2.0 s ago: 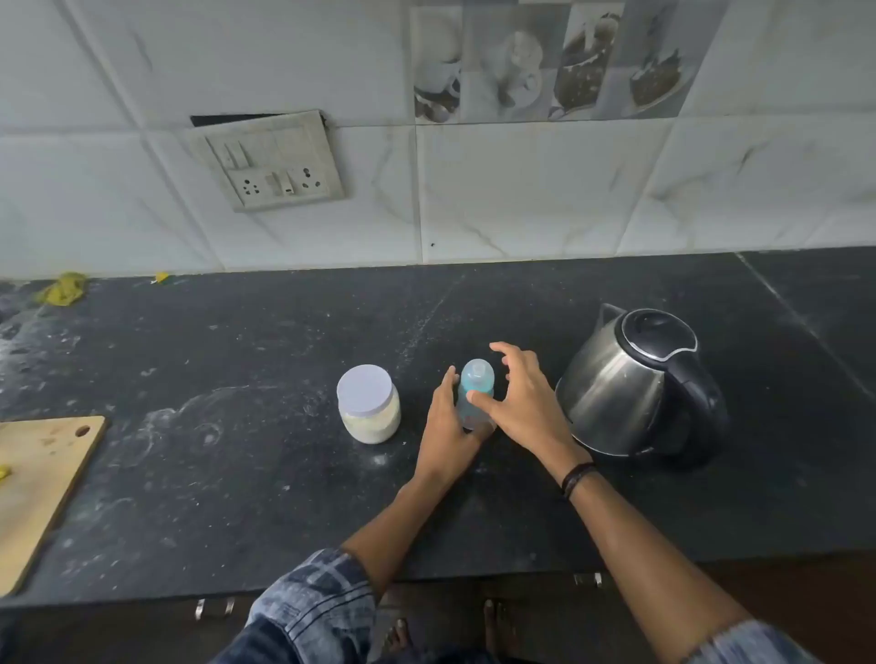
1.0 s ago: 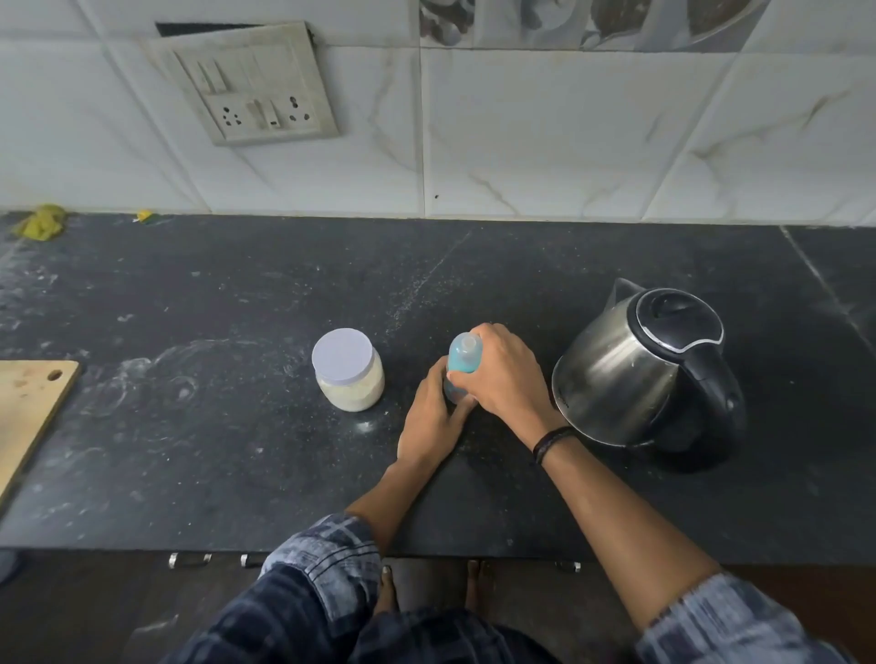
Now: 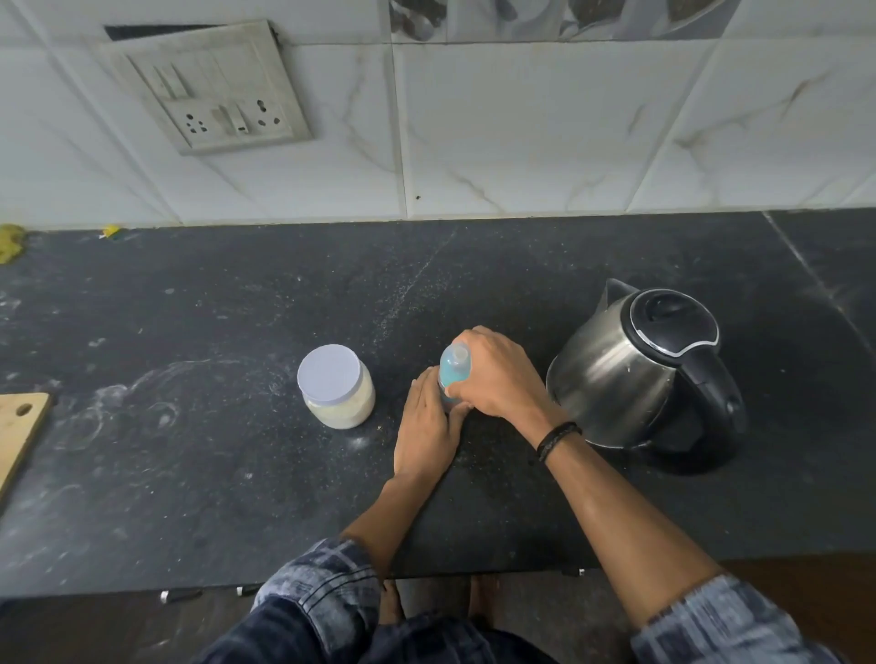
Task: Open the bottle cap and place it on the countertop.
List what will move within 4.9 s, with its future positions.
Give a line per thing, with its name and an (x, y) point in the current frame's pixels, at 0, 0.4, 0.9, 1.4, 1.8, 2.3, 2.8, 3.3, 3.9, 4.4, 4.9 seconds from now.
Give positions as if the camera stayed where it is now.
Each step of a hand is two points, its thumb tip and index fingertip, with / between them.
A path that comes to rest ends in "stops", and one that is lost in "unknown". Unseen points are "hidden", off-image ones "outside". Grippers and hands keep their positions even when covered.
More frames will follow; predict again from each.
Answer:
right hand: (450, 385)/(457, 342) (433, 375)/(457, 346) (445, 378)/(451, 342) (439, 374)/(460, 344) (435, 380)/(458, 341) stops

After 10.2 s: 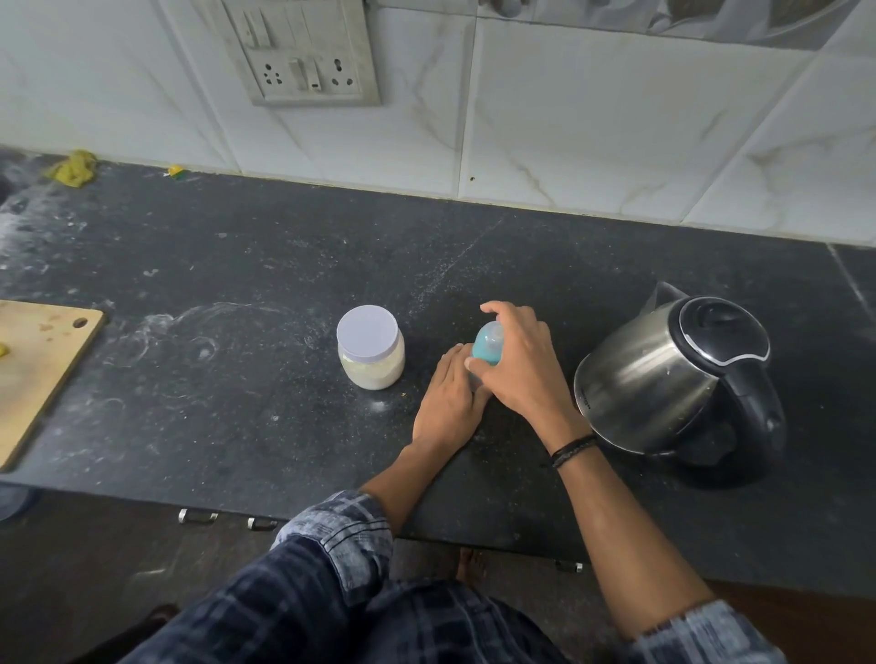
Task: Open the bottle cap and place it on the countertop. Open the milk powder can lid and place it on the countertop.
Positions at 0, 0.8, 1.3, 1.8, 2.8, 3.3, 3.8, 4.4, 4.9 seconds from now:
teal baby bottle cap with clear dome: (489, 342) (488, 343) (488, 342) (490, 341) (521, 337) (518, 350) stops
left hand: (489, 377)/(472, 348) (490, 378)/(471, 346) (489, 378)/(470, 347) (494, 378)/(472, 345) (497, 378)/(472, 343) (498, 379)/(472, 343) (460, 390)/(424, 350) (402, 386)/(324, 337) (410, 379)/(353, 330)
right hand: (478, 361)/(486, 307) (476, 364)/(481, 306) (479, 362)/(476, 314) (478, 354)/(482, 318) (517, 353)/(517, 326) (537, 356)/(527, 306) (487, 319)/(487, 288) (351, 354)/(376, 309) (347, 358)/(376, 308)

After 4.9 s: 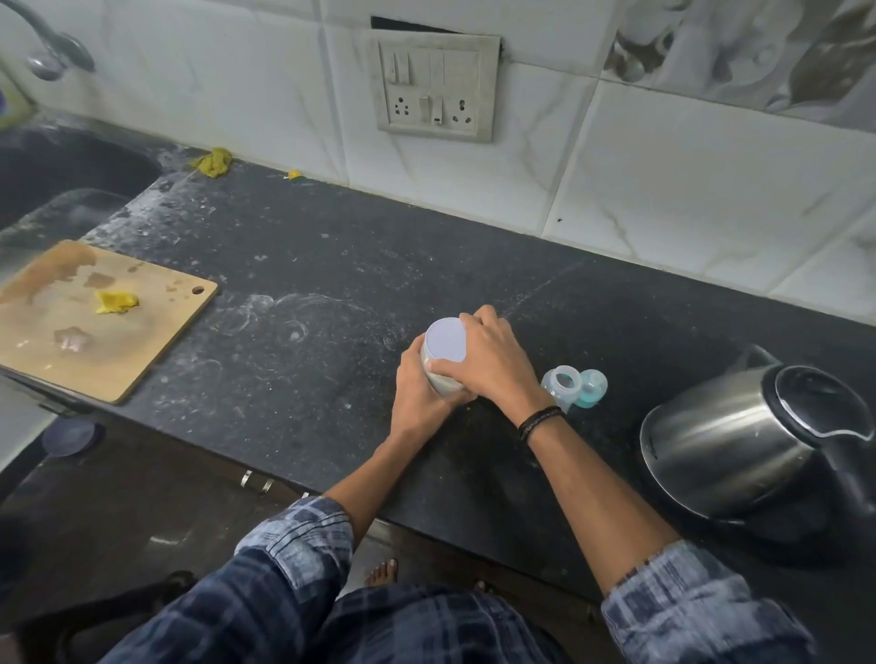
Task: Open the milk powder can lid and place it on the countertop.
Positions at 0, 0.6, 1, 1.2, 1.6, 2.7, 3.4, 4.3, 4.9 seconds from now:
right hand: (431, 362)/(462, 322) (431, 364)/(458, 325) (431, 365)/(456, 324) (432, 364)/(456, 322) (432, 371)/(453, 323) (437, 360)/(437, 306) (444, 361)/(436, 300) stops

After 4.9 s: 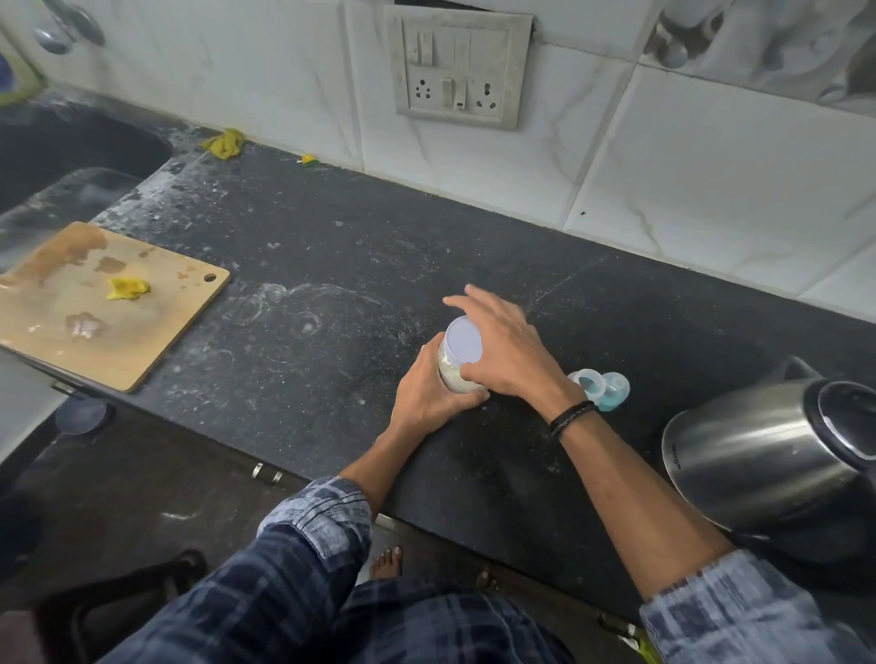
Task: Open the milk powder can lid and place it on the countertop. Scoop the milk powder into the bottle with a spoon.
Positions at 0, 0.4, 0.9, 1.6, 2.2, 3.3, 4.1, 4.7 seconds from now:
round lavender jar lid: (467, 341) (464, 339) (507, 297) (534, 339) (533, 334) (531, 349) stops
small mint-green measuring spoon: hidden hidden (470, 364) (470, 364) (470, 364) (471, 358) (475, 345) (469, 355)
right hand: (464, 364)/(452, 297) (453, 362)/(458, 300) (484, 300)/(504, 256) (516, 359)/(536, 337) (532, 356)/(539, 321) (475, 349)/(485, 348) (493, 323)/(489, 328) (478, 335)/(465, 340)

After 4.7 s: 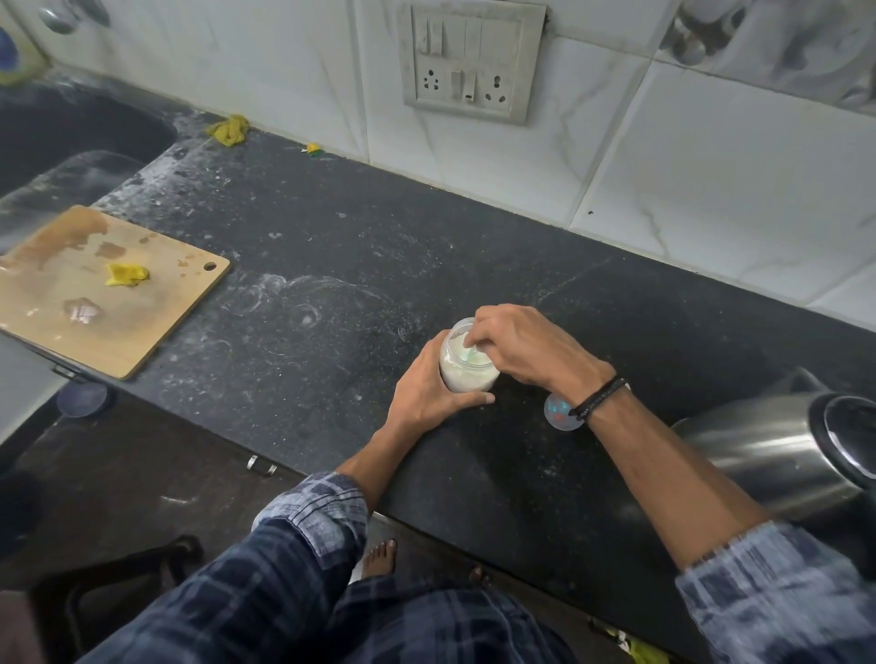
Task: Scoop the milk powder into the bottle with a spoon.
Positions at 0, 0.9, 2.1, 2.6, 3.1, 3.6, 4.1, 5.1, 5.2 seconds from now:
small mint-green measuring spoon: (468, 355) (480, 350) (489, 340) (514, 332) (614, 345) (631, 382) (619, 386) (601, 393) (599, 395)
left hand: (497, 399)/(464, 329) (495, 398)/(466, 332) (494, 397)/(465, 331) (497, 403)/(461, 321) (543, 409)/(508, 351) (617, 441)/(568, 360) (595, 420)/(566, 358) (602, 419)/(570, 357) (602, 418)/(571, 358)
right hand: (478, 335)/(465, 339) (503, 330)/(488, 328) (524, 330)/(518, 320) (556, 339)/(555, 334) (663, 365)/(662, 359) (673, 407)/(679, 400) (655, 407)/(666, 395) (631, 418)/(627, 406) (630, 419)/(624, 408)

